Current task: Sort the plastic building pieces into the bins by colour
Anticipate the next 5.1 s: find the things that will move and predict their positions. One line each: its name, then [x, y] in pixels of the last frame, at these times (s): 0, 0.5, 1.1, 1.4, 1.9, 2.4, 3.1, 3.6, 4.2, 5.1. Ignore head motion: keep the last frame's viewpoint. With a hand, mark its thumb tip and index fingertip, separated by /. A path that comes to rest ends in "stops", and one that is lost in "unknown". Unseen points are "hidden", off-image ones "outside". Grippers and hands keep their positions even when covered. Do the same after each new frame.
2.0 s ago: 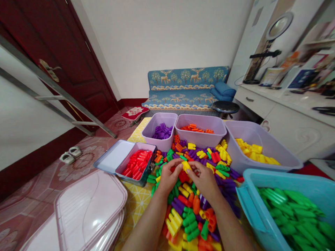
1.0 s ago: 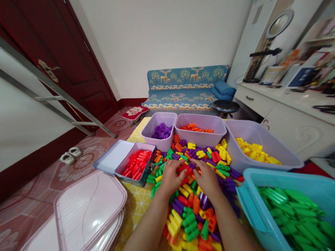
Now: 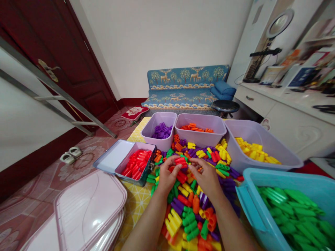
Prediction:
red building piece: [181, 162] [156, 150] hidden hidden hidden hidden hidden hidden hidden hidden
red building piece: [182, 177] [182, 177] [182, 177] [182, 177] [182, 177] [182, 177] [182, 177] [186, 166] [186, 166] [154, 151]
left hand: [181, 165]/[180, 159] [158, 155]/[150, 148] [181, 167]/[179, 156] [183, 176]/[188, 161] [183, 170]/[185, 161] [185, 168]/[190, 168] [181, 162]/[182, 150] [188, 170]/[187, 161] [187, 169]/[186, 173] [155, 154]/[157, 152]
right hand: [190, 166]/[189, 161] [189, 168]/[187, 164] [190, 169]/[187, 164] [192, 172]/[186, 165] [192, 172]/[187, 168] [189, 170]/[187, 166] [191, 169]/[188, 166] [191, 167]/[189, 162] [189, 169]/[187, 163] [195, 162]/[193, 159]

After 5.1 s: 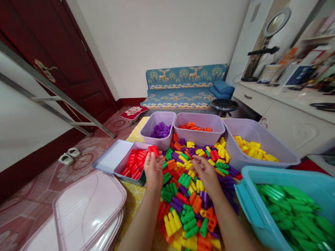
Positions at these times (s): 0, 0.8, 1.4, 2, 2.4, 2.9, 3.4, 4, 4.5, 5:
green building piece: [184, 180] [184, 180] [186, 164] hidden hidden hidden hidden hidden hidden hidden
pile of mixed-colour building pieces: [191, 187] [191, 187] [191, 187] [191, 187] [192, 186] [191, 187] [192, 191] [192, 185] [192, 178] [191, 176]
left hand: [154, 153]/[156, 151] [182, 189]/[186, 173] [185, 167]/[187, 167] [180, 167]/[174, 155] [189, 178]/[184, 156] [177, 164]/[177, 155] [180, 221]/[173, 180] [183, 241]/[186, 203] [187, 179]/[188, 155] [186, 179]/[189, 169]
right hand: [194, 161]/[192, 158] [192, 184]/[185, 173] [189, 165]/[188, 161] [207, 163]/[216, 156] [192, 164]/[197, 156] [195, 163]/[195, 158] [205, 226]/[210, 191] [203, 229]/[204, 202] [198, 177]/[196, 156] [192, 176]/[192, 164]

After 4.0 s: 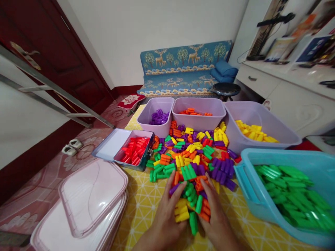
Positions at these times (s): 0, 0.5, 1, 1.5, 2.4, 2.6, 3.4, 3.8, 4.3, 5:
orange building piece: hidden hidden hidden hidden [198, 162] [198, 162] [195, 155] [195, 155] [265, 137] [265, 137]
pile of mixed-colour building pieces: [191, 169] [191, 162] stops
left hand: [183, 216]/[185, 184] [186, 163]/[187, 140] [185, 163]/[188, 154] [186, 164]/[188, 155] [187, 160]/[188, 154] [186, 160]/[188, 157] [188, 161]/[190, 158] [188, 160]/[188, 158] [188, 160]/[190, 160] [188, 163]/[190, 166]
right hand: [201, 205]/[203, 183] [197, 160]/[195, 141] [191, 160]/[191, 149] [191, 162]/[191, 150] [192, 163]/[192, 150] [193, 162]/[193, 148] [198, 158]/[196, 154] [201, 159]/[199, 155] [231, 136]/[230, 128] [189, 157]/[186, 150]

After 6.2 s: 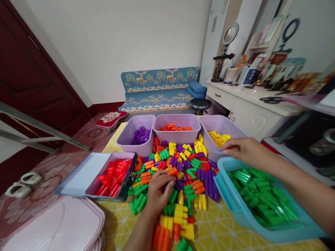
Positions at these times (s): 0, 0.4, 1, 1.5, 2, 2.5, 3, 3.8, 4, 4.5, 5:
orange building piece: [230, 146] [231, 145] [227, 130] [182, 125] hidden hidden hidden hidden hidden hidden hidden
purple building piece: hidden hidden hidden hidden hidden [174, 167] [170, 171] [143, 150] [138, 137] hidden hidden
left hand: [173, 182]/[176, 181] [178, 175]/[182, 174] [216, 157]/[221, 144] [214, 156]/[219, 145] [185, 169]/[189, 159] [171, 177]/[172, 162] [168, 174]/[168, 171] [143, 154]/[142, 148] [137, 144]/[137, 136] [159, 179]/[164, 170] [167, 179]/[168, 169]
right hand: [223, 152]/[222, 153] [238, 146]/[229, 144] [227, 134]/[225, 131] [185, 125]/[185, 121] [183, 166]/[182, 153] [176, 172]/[171, 162] [177, 173]/[173, 167] [176, 173]/[173, 173] [176, 173]/[173, 173] [176, 172]/[172, 172] [174, 175]/[171, 164]

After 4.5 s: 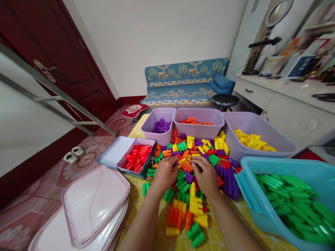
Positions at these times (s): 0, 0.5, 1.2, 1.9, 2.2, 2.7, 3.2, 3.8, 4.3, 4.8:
yellow building piece: hidden hidden [190, 161] [195, 156] [227, 140] hidden hidden hidden hidden hidden
yellow building piece: hidden hidden hidden hidden [197, 159] [197, 159] [197, 158] [195, 160] [189, 160] [245, 129]
left hand: [177, 167]/[181, 159] [183, 169]/[185, 160] [182, 167]/[188, 157] [186, 164]/[191, 160] [187, 165]/[191, 161] [187, 165]/[191, 162] [187, 165]/[190, 160] [190, 165]/[188, 151] stops
right hand: [194, 164]/[190, 163] [191, 166]/[189, 156] [192, 166]/[189, 158] [198, 161]/[198, 156] [224, 144]/[226, 147] [244, 137]/[243, 133] [201, 160]/[200, 154] [197, 160]/[198, 157] [193, 164]/[191, 160] [238, 138]/[242, 135]

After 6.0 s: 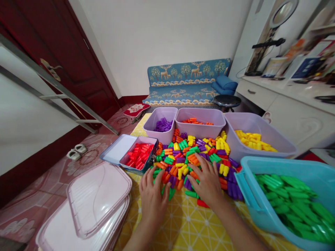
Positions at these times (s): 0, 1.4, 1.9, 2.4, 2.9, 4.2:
left hand: [166, 183]/[165, 172] [182, 167]/[183, 153] [180, 162]/[184, 156] [183, 168]/[188, 159] [182, 164]/[185, 159] [182, 159]/[190, 146]
right hand: [190, 175]/[188, 167] [194, 173]/[201, 157] [195, 174]/[194, 163] [194, 172]/[191, 164] [187, 157]/[191, 146] [190, 159]/[190, 151]

